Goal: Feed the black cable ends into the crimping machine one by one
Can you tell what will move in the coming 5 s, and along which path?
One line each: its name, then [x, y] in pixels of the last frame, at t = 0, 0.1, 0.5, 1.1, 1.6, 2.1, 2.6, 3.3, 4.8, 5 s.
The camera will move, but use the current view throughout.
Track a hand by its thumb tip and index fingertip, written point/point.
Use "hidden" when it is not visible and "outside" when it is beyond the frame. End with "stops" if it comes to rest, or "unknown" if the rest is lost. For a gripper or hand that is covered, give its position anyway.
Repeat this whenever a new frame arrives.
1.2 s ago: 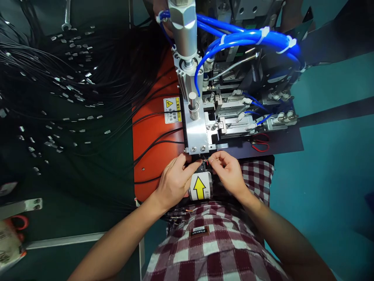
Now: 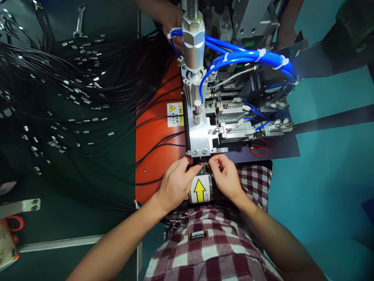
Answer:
left hand: [194, 171]/[202, 165] [193, 171]/[202, 164] [194, 171]/[202, 164] [193, 171]/[202, 164] [194, 170]/[202, 165] [196, 171]/[202, 165] [195, 173]/[201, 164] [195, 174]/[201, 165] [194, 174]/[205, 165] [186, 181]/[193, 165]

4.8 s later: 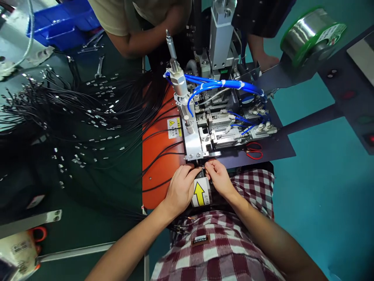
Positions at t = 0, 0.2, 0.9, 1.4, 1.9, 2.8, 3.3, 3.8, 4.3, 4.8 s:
black cable with stripped wire end: [155, 187] [153, 189] [154, 175] [145, 216] [140, 219] [151, 194] stops
left hand: [192, 177]/[201, 168] [185, 184]/[190, 169] [181, 182]/[185, 167] [165, 217]/[165, 222] [155, 213]/[160, 212] [197, 183]/[202, 185] [196, 184]/[202, 190] [196, 184]/[201, 187] [197, 185]/[200, 182] [196, 183]/[197, 185]
right hand: [205, 162]/[207, 169] [205, 162]/[206, 168] [223, 163]/[219, 167] [231, 172]/[229, 175] [221, 179]/[222, 185] [208, 176]/[207, 177] [205, 176]/[205, 180] [204, 176]/[207, 179] [201, 180]/[204, 186] [198, 183]/[201, 191]

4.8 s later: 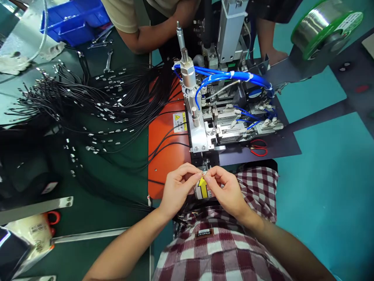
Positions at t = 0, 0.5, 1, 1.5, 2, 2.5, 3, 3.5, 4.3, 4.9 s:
right hand: [203, 175]/[206, 182] [201, 176]/[202, 183] [203, 172]/[204, 174] [201, 173]/[203, 174] [202, 174]/[204, 175] [203, 173]/[204, 175] [202, 173]/[203, 175] [202, 172]/[203, 175] [205, 174]/[205, 178] [204, 175]/[207, 182]

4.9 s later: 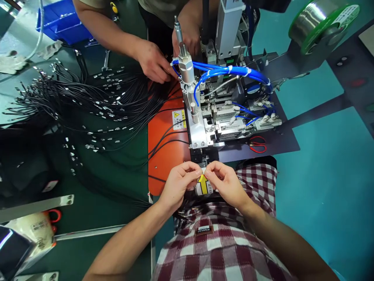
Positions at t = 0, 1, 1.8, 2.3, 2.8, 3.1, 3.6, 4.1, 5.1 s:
black cable with stripped wire end: [157, 180] [161, 167] stops
left hand: [203, 171]/[200, 175] [198, 162]/[204, 158] stops
right hand: [204, 171]/[207, 178] [208, 154]/[210, 159] [208, 154]/[211, 159] [209, 155]/[211, 159] [210, 156]/[211, 159] [210, 156]/[211, 159] [208, 155]/[210, 159] [211, 156]/[211, 157] [208, 156]/[208, 159]

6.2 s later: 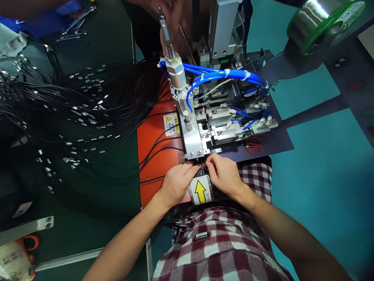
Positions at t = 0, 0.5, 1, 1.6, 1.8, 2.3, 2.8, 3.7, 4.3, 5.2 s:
left hand: [193, 171]/[200, 166] [192, 172]/[199, 167] [191, 175]/[198, 166] [191, 173]/[200, 166] [191, 174]/[200, 167] [192, 174]/[201, 167] [194, 175]/[200, 166] [173, 224]/[174, 225] [182, 220]/[188, 210] [200, 203]/[200, 203]
right hand: [208, 163]/[207, 164] [211, 166]/[209, 167] [208, 168]/[207, 171] [206, 161]/[207, 167] [205, 161]/[207, 167] [205, 161]/[207, 167] [205, 161]/[207, 168] [220, 171]/[220, 174] [218, 179]/[220, 183] [205, 196]/[206, 195]

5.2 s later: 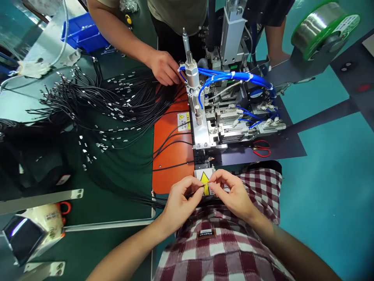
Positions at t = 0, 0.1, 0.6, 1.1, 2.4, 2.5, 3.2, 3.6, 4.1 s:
black cable with stripped wire end: [165, 168] [165, 168] [165, 168] [165, 168] [160, 165] [159, 200] [159, 201] [161, 198] [161, 195]
black cable with stripped wire end: [161, 200] [160, 199] [161, 198] [153, 204] hidden hidden hidden hidden hidden
left hand: [203, 189]/[203, 190] [206, 188]/[207, 187] [205, 181]/[209, 184] [202, 206]/[202, 211] [182, 158]/[188, 149] [193, 191]/[196, 189] [193, 200]/[201, 190] [203, 188]/[208, 193] [202, 186]/[209, 186]
right hand: [209, 182]/[210, 183] [209, 182]/[211, 184] [213, 173]/[212, 174] [225, 164]/[224, 168] [235, 161]/[233, 164] [237, 162]/[235, 165] [212, 180]/[213, 183] [206, 170]/[207, 177] [208, 175]/[210, 178]

